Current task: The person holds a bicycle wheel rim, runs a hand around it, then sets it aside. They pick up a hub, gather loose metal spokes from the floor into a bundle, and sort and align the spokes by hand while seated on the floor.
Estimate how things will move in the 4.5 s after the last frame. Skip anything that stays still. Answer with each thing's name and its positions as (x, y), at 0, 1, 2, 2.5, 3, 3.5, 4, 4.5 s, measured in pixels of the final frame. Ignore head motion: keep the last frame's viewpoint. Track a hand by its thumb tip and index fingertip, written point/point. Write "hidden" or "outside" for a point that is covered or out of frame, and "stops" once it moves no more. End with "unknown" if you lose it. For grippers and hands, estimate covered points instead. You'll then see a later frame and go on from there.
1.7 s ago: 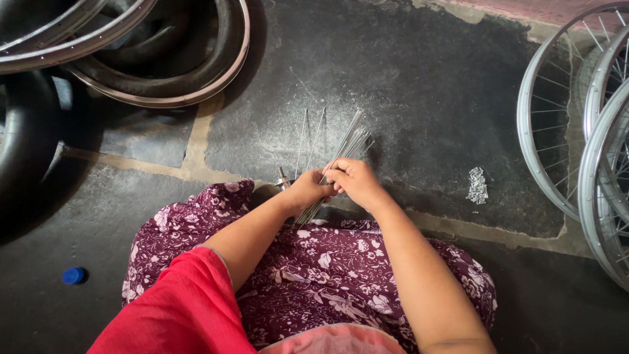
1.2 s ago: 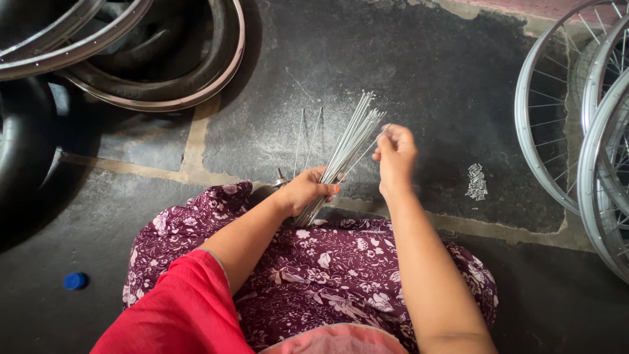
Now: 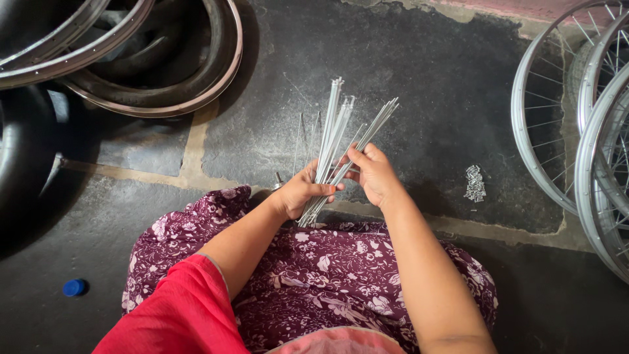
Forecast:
bundle of metal spokes: (334, 155) (333, 162) (328, 168) (322, 172) stops
left hand: (333, 189)/(337, 164) (328, 174)/(335, 170) (335, 183)/(341, 183) (323, 175)/(330, 180) (326, 177)/(332, 178) (333, 185)/(334, 183) (328, 175)/(334, 180) (322, 170)/(331, 180)
right hand: (353, 149)/(349, 149) (352, 153)/(348, 153) (348, 158)/(346, 158) (391, 148)/(388, 143) (323, 192)/(317, 189) (310, 166)/(312, 160) (345, 149)/(344, 148) (405, 134)/(404, 132)

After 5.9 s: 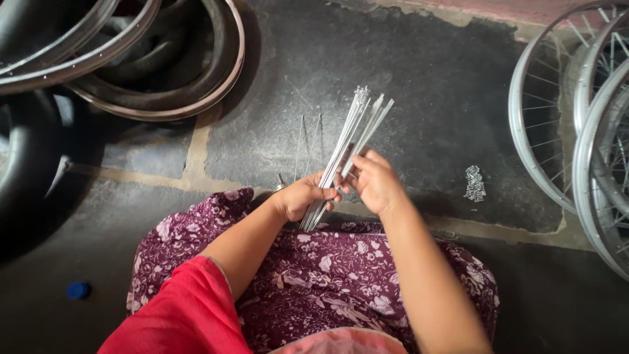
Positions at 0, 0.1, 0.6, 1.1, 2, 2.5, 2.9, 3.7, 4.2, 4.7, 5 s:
bundle of metal spokes: (338, 162) (345, 160) (337, 153) (342, 153) (334, 150) (330, 148) (329, 148) (335, 159) (321, 168) (324, 159) (337, 156)
left hand: (336, 192)/(341, 184) (339, 199)/(344, 191) (340, 189)/(343, 183) (342, 186)/(345, 180) (332, 173)/(337, 174) (333, 170)/(335, 174) (333, 169)/(334, 173) (337, 180)/(339, 182) (324, 170)/(330, 175) (332, 170)/(337, 168) (334, 178)/(339, 176)
right hand: (357, 159)/(350, 154) (358, 162)/(353, 158) (365, 152)/(399, 128) (350, 149)/(352, 146) (365, 142)/(362, 140) (362, 142)/(361, 146) (363, 142)/(363, 143) (503, 121)/(505, 123) (324, 200)/(323, 197) (347, 159)/(343, 153) (347, 154)/(341, 150)

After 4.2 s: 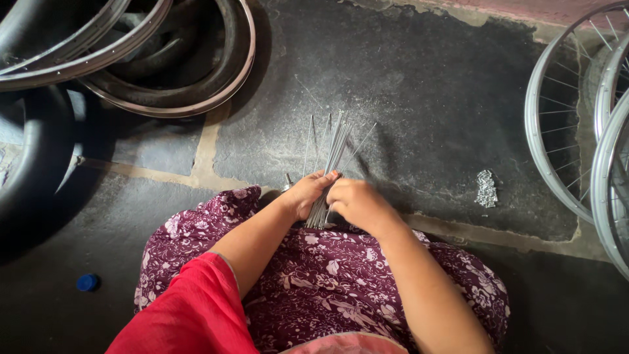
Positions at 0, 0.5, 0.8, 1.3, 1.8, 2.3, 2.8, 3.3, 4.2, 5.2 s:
bundle of metal spokes: (329, 171) (333, 162) (346, 160) (346, 160) (347, 158) (347, 158) (348, 166) (341, 162) (333, 170) (345, 166)
left hand: (332, 173)/(338, 178) (340, 174)/(346, 171) (343, 182)/(347, 181) (347, 184)/(355, 168) (347, 183)/(352, 166) (347, 190)/(355, 173) (351, 196)/(359, 183) (348, 188)/(352, 176) (340, 186)/(346, 176) (349, 194)/(357, 177)
right hand: (332, 205)/(330, 201) (357, 164)/(352, 157) (357, 158)/(350, 154) (358, 157)/(356, 154) (359, 153)/(361, 152) (374, 146)/(396, 128) (391, 138)/(397, 140) (479, 125)/(481, 126) (330, 212)/(322, 208) (460, 128)/(462, 127)

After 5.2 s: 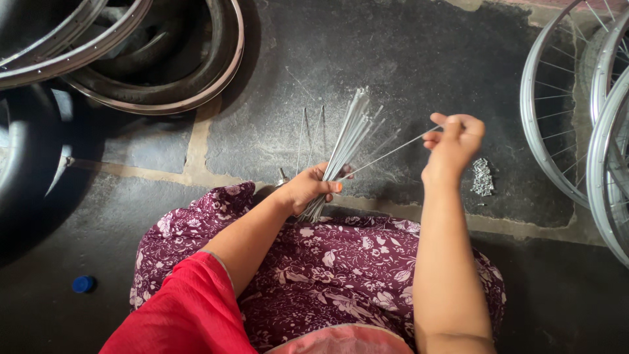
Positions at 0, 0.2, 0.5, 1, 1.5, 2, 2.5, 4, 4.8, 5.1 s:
bundle of metal spokes: (337, 160) (324, 162) (324, 165) (323, 163) (344, 155) (349, 159) (352, 160) (326, 164) (342, 157) (347, 162)
left hand: (342, 188)/(350, 171) (335, 179)/(338, 169) (330, 172)/(334, 167) (335, 179)/(334, 168) (341, 188)/(352, 170) (342, 195)/(356, 175) (341, 195)/(355, 176) (332, 173)/(338, 169) (340, 189)/(351, 167) (342, 194)/(356, 172)
right hand: (453, 118)/(455, 116) (504, 118)/(508, 116) (373, 158)/(373, 163) (311, 223)/(307, 219) (397, 131)/(398, 119) (390, 126)/(392, 121) (402, 124)/(406, 122) (328, 192)/(324, 188) (391, 130)/(391, 121) (388, 127)/(389, 121)

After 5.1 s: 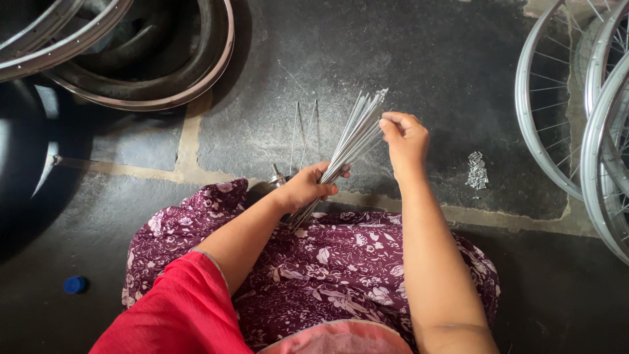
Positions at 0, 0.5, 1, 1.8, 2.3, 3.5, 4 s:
right hand: (382, 123)/(383, 116) (386, 123)/(388, 124) (396, 124)/(394, 125) (394, 124)/(393, 129) (393, 124)/(391, 129) (431, 107)/(429, 110) (486, 101)/(480, 102)

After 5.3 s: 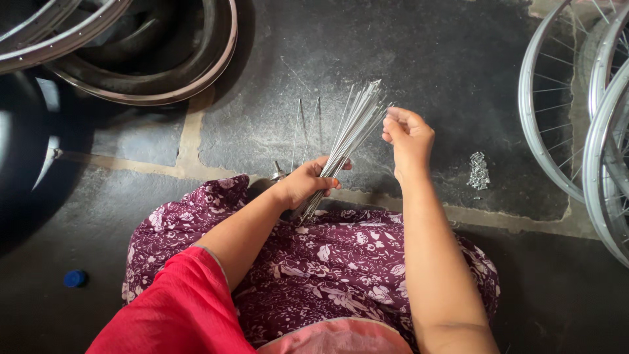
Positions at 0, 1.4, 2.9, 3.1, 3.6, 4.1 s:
bundle of metal spokes: (340, 151) (344, 152) (325, 144) stops
left hand: (337, 186)/(350, 166) (337, 186)/(352, 167) (329, 164)/(337, 147) stops
right hand: (388, 120)/(389, 111) (398, 113)/(395, 117) (432, 125)/(433, 123) (324, 173)/(322, 174) (314, 186)/(314, 185) (322, 185)/(317, 183)

